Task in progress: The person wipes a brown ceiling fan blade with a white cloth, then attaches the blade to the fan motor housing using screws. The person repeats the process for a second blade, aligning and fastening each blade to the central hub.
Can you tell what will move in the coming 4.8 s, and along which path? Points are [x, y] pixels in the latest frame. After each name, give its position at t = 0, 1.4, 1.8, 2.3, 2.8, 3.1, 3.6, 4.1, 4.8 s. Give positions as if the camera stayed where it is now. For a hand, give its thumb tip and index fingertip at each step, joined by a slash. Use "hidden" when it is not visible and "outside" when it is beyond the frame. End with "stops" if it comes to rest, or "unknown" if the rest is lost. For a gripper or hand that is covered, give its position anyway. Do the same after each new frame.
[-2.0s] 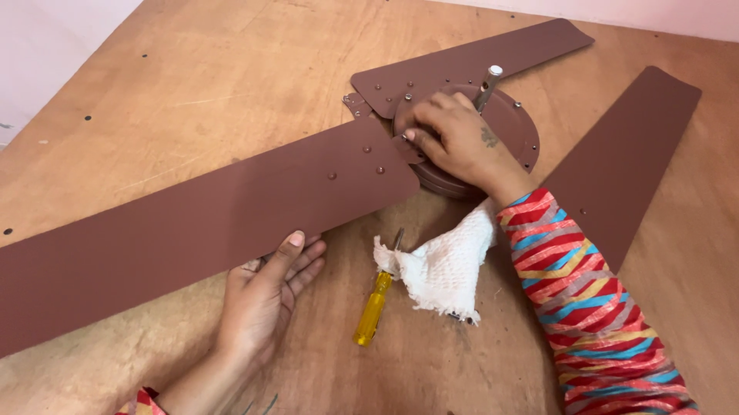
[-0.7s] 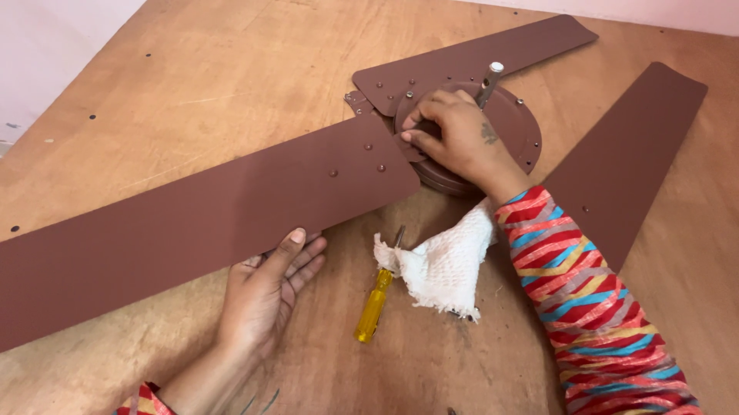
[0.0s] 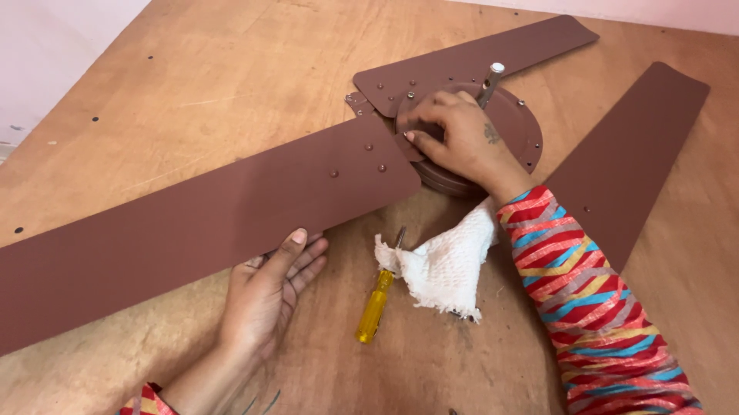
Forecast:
small silver screw: hidden [454, 295] [439, 228] [420, 148] stops
right hand: [409, 135]/[409, 117] [465, 324]/[451, 291] [456, 260]/[444, 253] [429, 150]/[416, 142] [431, 155]/[423, 149] [432, 158]/[418, 149] [426, 158]/[417, 150] [422, 159]/[426, 144] [421, 160]/[432, 148]

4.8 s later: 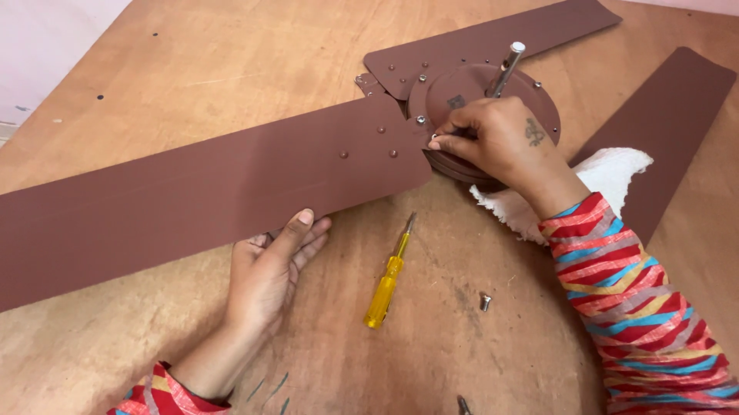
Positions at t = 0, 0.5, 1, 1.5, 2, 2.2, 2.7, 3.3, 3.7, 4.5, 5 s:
right hand: [434, 145]/[445, 132] [441, 142]/[437, 130] [429, 142]/[444, 131] [441, 140]/[435, 121] [435, 142]/[446, 131] [432, 141]/[449, 131] [442, 142]/[438, 127] [425, 137]/[444, 128] [440, 138]/[435, 123] [440, 140]/[441, 129] [436, 136]/[434, 117]

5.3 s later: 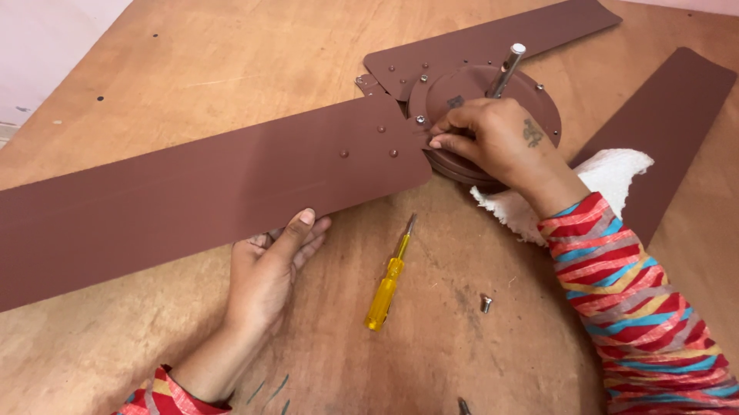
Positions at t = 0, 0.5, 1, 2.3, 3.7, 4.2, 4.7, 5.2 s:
small silver screw: [464, 407] [464, 407] [464, 407] [464, 407] [464, 407] [464, 407] [464, 407] [445, 366]
left hand: [303, 214]/[309, 204] [304, 214]/[309, 205] [304, 215]/[310, 204] [300, 214]/[308, 202] [324, 244]/[335, 214] [353, 268]/[363, 241] [383, 326]/[406, 295] [449, 414]/[474, 397]

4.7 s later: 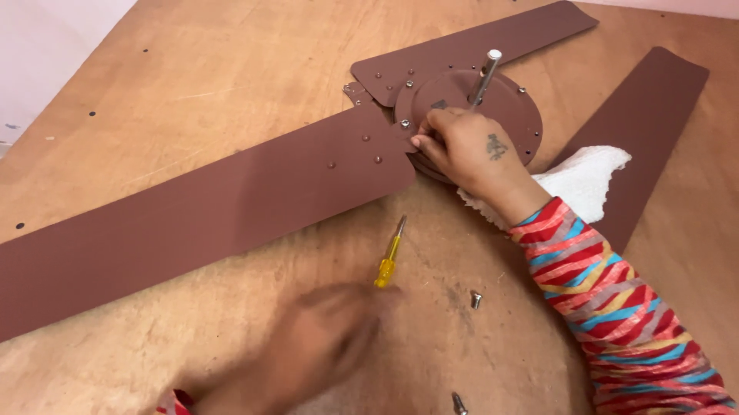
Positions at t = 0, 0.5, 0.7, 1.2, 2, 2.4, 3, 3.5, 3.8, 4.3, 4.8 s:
brown fan blade: [473, 47] [473, 47] [473, 47] [473, 47] [473, 47] [483, 32] [476, 37] [491, 45] [490, 30] outside outside
round brown fan motor housing: [469, 124] [469, 124] [469, 124] [469, 124] [469, 124] [469, 124] [461, 123] [453, 137] [453, 139] stops
small silver screw: [458, 403] [438, 362] [430, 347] [411, 309] hidden hidden hidden hidden hidden hidden hidden
left hand: [374, 323]/[395, 291] [442, 405]/[466, 388] [434, 413]/[456, 390] [405, 321]/[410, 305] [368, 40]/[379, 33] [369, 49]/[344, 46] [376, 67]/[350, 75] [400, 65]/[373, 97] [406, 29]/[386, 61] outside/[354, 9] outside
right hand: [415, 138]/[430, 135] [415, 141]/[431, 136] [416, 142]/[431, 132] [432, 115]/[456, 128] [549, 133]/[562, 115] [553, 102]/[543, 96] [524, 84]/[504, 82] [520, 103]/[504, 96] [518, 105]/[503, 100] [514, 113]/[502, 113] [511, 108]/[498, 108]

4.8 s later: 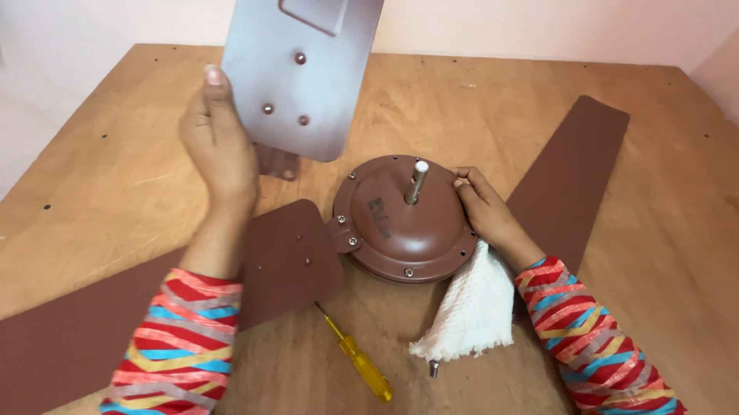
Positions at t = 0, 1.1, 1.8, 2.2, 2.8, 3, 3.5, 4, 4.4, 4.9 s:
brown fan blade: [309, 17] [347, 31] [330, 103] [342, 104] [345, 104] [341, 86] [420, 30] [436, 52] [491, 59] [479, 89]
round brown fan motor housing: [405, 218] [409, 221] [409, 221] [409, 221] [409, 221] [409, 221] [409, 221] [409, 221] [407, 233] [409, 255]
left hand: [210, 90]/[249, 117] [343, 119]/[359, 119] [380, 158]/[350, 190] [375, 164]/[349, 195] [372, 150]/[377, 162] [379, 148]/[382, 162] [385, 109]/[389, 109] [396, 128]/[399, 136] [393, 138]/[380, 182] [393, 152]/[387, 193]
right hand: [459, 182]/[449, 180] [406, 107]/[402, 108] [408, 129]/[401, 142] [412, 134]/[405, 151] [409, 140]/[409, 143] [419, 126]/[415, 128] [423, 119]/[430, 112] [442, 119]/[440, 106] [461, 126]/[470, 111] [456, 151]/[460, 141]

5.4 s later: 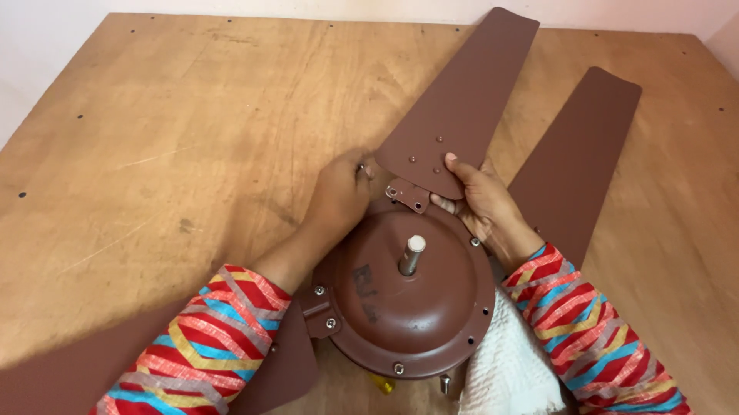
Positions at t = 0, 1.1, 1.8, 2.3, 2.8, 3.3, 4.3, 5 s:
brown fan blade: [464, 98] [463, 72] [317, 100] [335, 110] [337, 109] [309, 108] [309, 107] [254, 115]
left hand: [367, 165]/[373, 155] [365, 203]/[369, 207] [326, 161]/[346, 164] [376, 185]/[378, 182] [372, 213]/[368, 226] [351, 228]/[346, 240] [294, 136]/[305, 121] [283, 141]/[295, 130]
right hand: [451, 155]/[453, 142] [464, 167]/[463, 144] [390, 139]/[377, 140] [407, 161]/[398, 154] [412, 161]/[414, 151] [380, 181]/[383, 168] [387, 172]/[377, 151] [375, 197]/[361, 158]

